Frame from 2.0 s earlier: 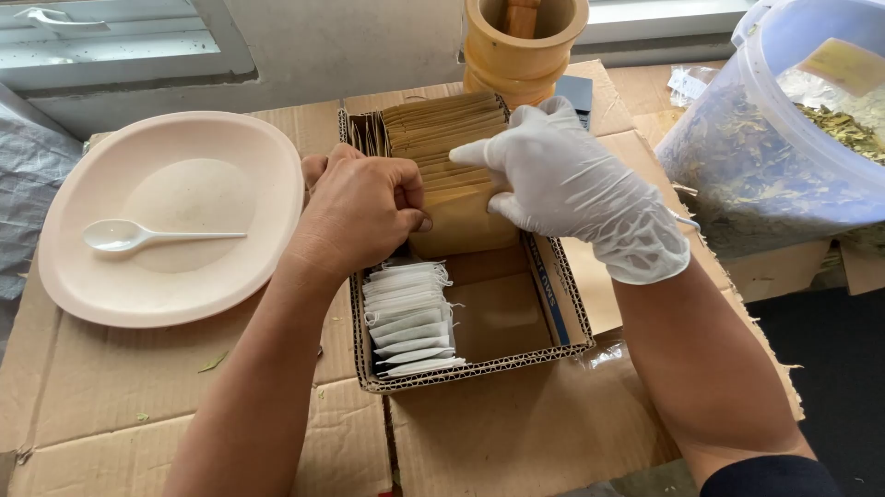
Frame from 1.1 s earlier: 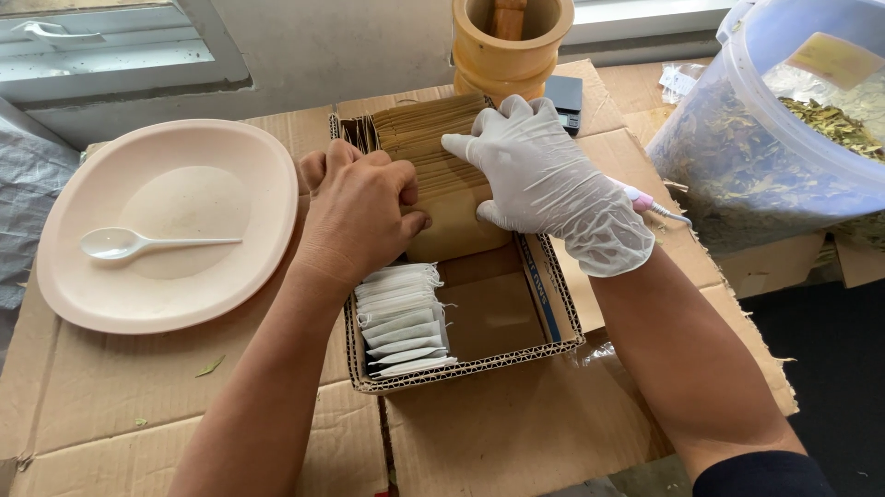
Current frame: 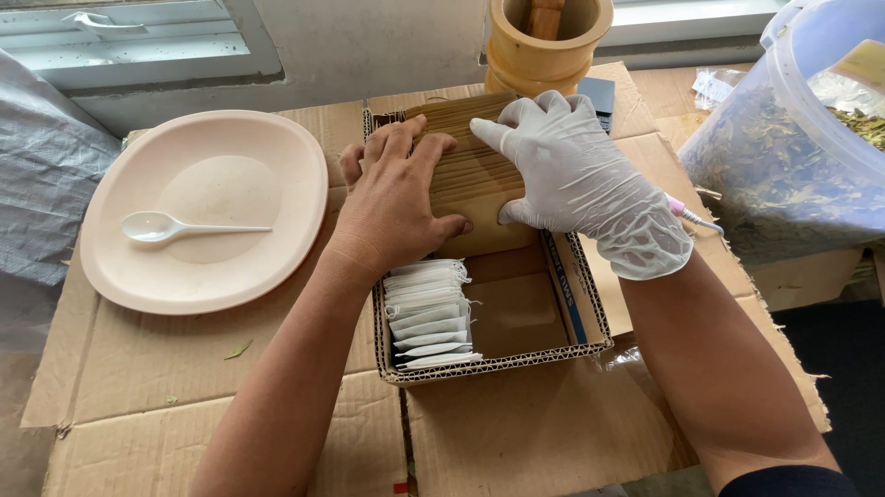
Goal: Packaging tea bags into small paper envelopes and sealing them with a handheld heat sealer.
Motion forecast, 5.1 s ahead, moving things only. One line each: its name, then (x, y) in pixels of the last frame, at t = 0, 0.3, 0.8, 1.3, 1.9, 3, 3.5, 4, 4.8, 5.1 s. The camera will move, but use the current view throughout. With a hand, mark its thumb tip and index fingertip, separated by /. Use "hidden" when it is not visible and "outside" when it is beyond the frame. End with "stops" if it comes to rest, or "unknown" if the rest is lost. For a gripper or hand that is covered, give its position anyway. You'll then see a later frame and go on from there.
white tea bag with string: hidden hidden hidden hidden hidden (437, 270) (432, 259) (451, 224) (496, 238) (487, 236)
left hand: (468, 230)/(451, 150) (469, 229)/(450, 151) (468, 227)/(449, 153) (467, 226)/(448, 155) (468, 226)/(449, 156) (410, 271)/(412, 258) (417, 261)/(404, 250) (427, 209)/(421, 207) (476, 232)/(458, 211) (469, 236)/(457, 210)
right hand: (508, 219)/(478, 124) (507, 217)/(479, 124) (507, 217)/(479, 124) (497, 234)/(479, 124) (500, 235)/(483, 125) (473, 272)/(456, 250) (454, 254)/(436, 240) (468, 219)/(428, 171) (515, 219)/(482, 198) (504, 214)/(471, 187)

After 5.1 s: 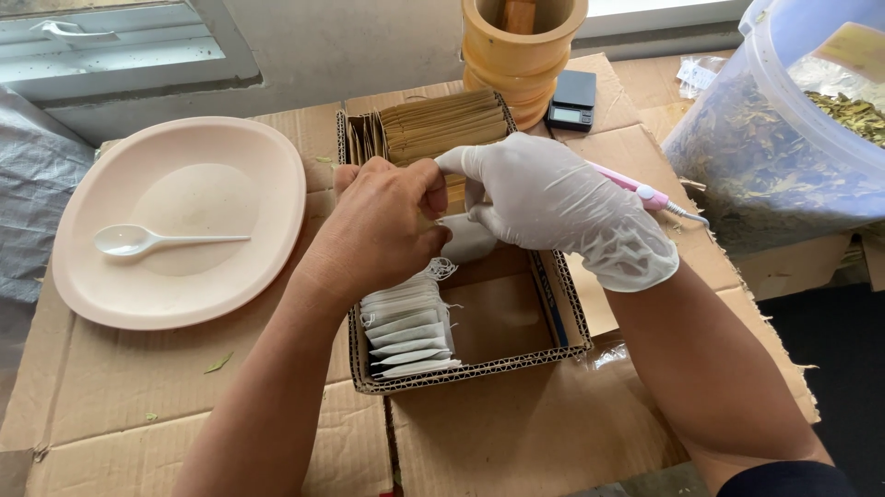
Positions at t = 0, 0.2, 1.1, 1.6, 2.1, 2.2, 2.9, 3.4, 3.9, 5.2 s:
pink handheld heat sealer: (629, 186) (629, 186) (629, 186) (629, 186) (629, 186) (629, 186) (651, 152) (633, 154) (656, 127) (462, 168)
left hand: (444, 240)/(431, 214) (438, 236)/(427, 211) (444, 228)/(434, 212) (457, 220)/(429, 201) (575, 184)/(575, 138) (603, 163)/(597, 129) (617, 177)/(574, 172) (586, 179)/(580, 175) (584, 190)/(585, 143) (445, 247)/(426, 214)
right hand: (479, 216)/(445, 189) (472, 206)/(434, 164) (490, 220)/(443, 162) (486, 207)/(450, 146) (612, 171)/(611, 129) (645, 173)/(633, 141) (632, 200)/(617, 161) (625, 213)/(609, 186) (651, 196)/(635, 160) (506, 193)/(499, 177)

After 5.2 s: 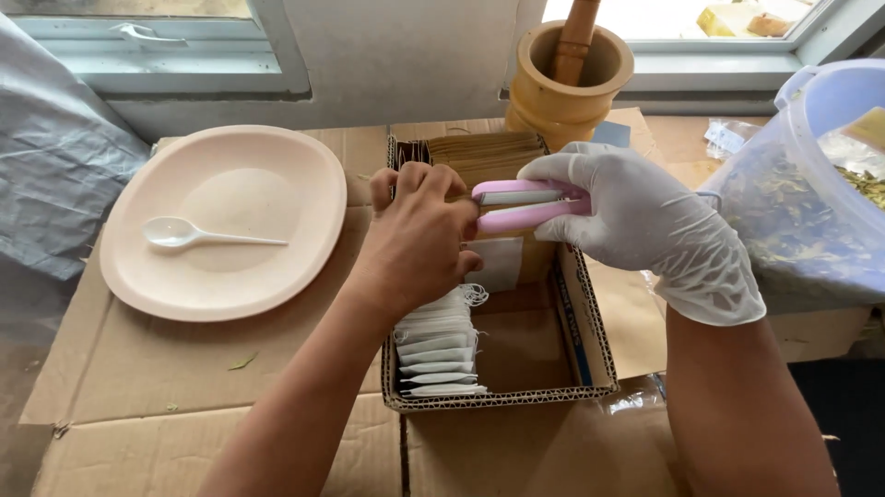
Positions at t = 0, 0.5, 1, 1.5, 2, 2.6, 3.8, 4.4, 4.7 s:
white tea bag with string: (495, 262) (489, 257) (479, 243) (480, 237) (482, 229) (484, 240) (490, 245) (480, 243) (487, 237)
pink handheld heat sealer: (536, 206) (537, 202) (541, 203) (532, 196) (530, 193) (519, 204) (497, 212) (498, 207) (503, 206)
left hand: (479, 274)/(465, 240) (473, 233)/(466, 225) (466, 217)/(460, 214) (463, 211)/(442, 180) (474, 218)/(440, 181) (473, 233)/(447, 188) (486, 228)/(467, 202) (480, 221)/(457, 204) (488, 236)/(467, 198)
right hand: (549, 230)/(544, 214) (541, 232)/(532, 199) (553, 223)/(524, 175) (539, 215)/(523, 172) (536, 210)/(520, 176) (524, 220)/(509, 173) (511, 222)/(503, 179) (516, 220)/(503, 171) (516, 215)/(501, 187)

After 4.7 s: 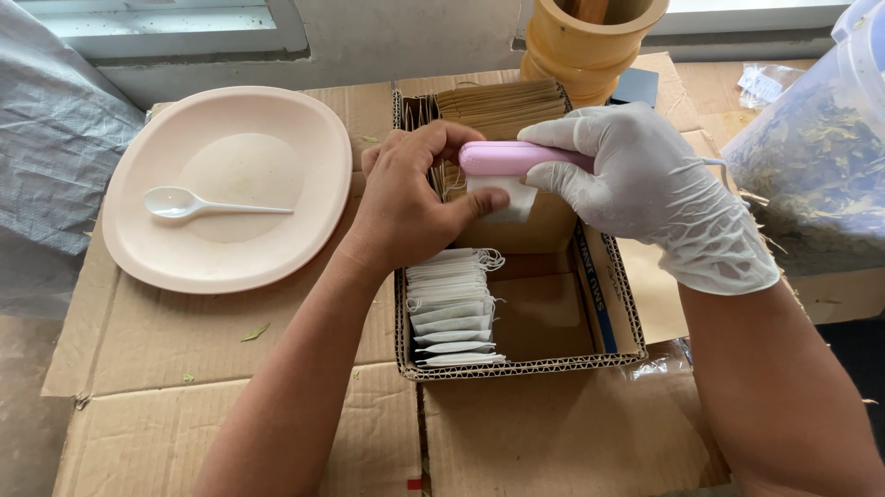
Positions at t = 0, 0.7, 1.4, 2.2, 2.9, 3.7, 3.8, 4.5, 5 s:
white tea bag with string: (502, 199) (506, 191) (505, 195) (502, 199) (501, 193) (508, 179) (507, 177) (512, 184) (510, 186)
pink handheld heat sealer: (526, 159) (551, 147) (531, 157) (525, 159) (525, 150) stops
left hand: (505, 197)/(481, 156) (493, 202)/(471, 135) (491, 201)/(474, 145) (496, 171)/(479, 173) (494, 163)/(479, 152) (509, 184)/(452, 183) (510, 186)/(451, 186) (492, 158)/(453, 190) (490, 156)/(453, 188)
right hand: (536, 173)/(518, 143) (559, 166)/(544, 125) (537, 171)/(522, 152) (531, 170)/(528, 163) (526, 161)/(527, 120) (534, 138)/(542, 73) (535, 139)/(541, 72) (538, 144)/(541, 72) (537, 146)/(534, 76)

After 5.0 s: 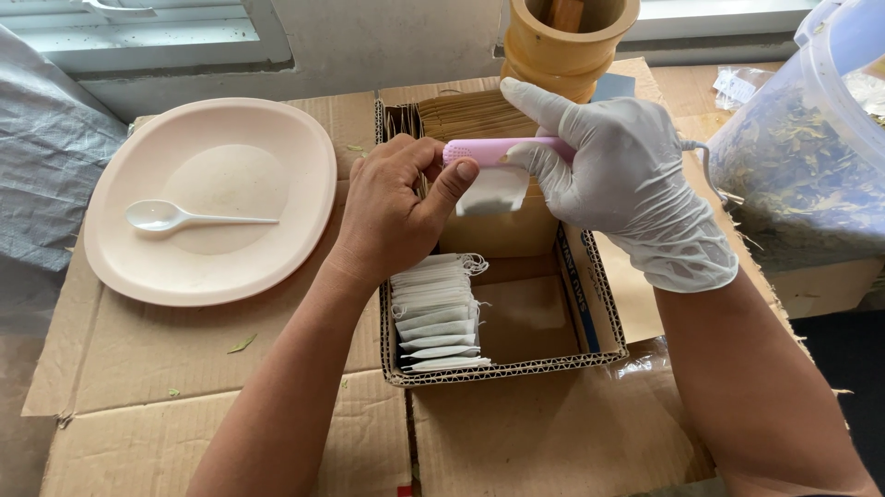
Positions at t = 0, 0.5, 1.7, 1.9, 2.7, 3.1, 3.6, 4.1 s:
left hand: (469, 162)/(436, 194) (484, 180)/(436, 192) (483, 182)/(435, 196) (486, 185)/(440, 194) (485, 186)/(436, 195) (483, 182)/(433, 198) (484, 184)/(435, 195) (468, 176)/(447, 190)
right hand: (516, 151)/(511, 83) (525, 141)/(511, 65) (524, 141)/(525, 48) (522, 144)/(526, 48) (532, 141)/(521, 54) (524, 147)/(518, 58) stops

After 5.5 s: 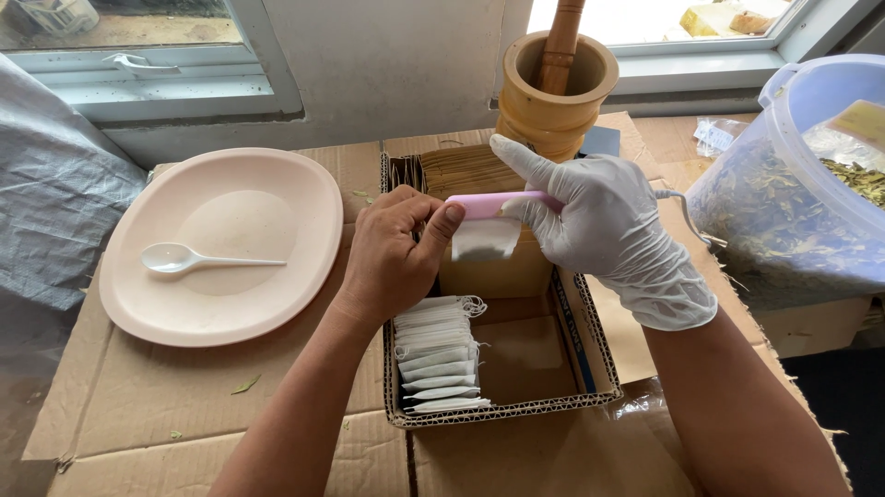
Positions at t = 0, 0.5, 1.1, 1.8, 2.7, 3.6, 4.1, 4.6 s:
left hand: (458, 204)/(450, 231) (461, 216)/(461, 227) (464, 215)/(460, 235) (464, 214)/(464, 230) (462, 213)/(461, 234) (461, 213)/(469, 216) (461, 213)/(467, 221) (462, 214)/(467, 225)

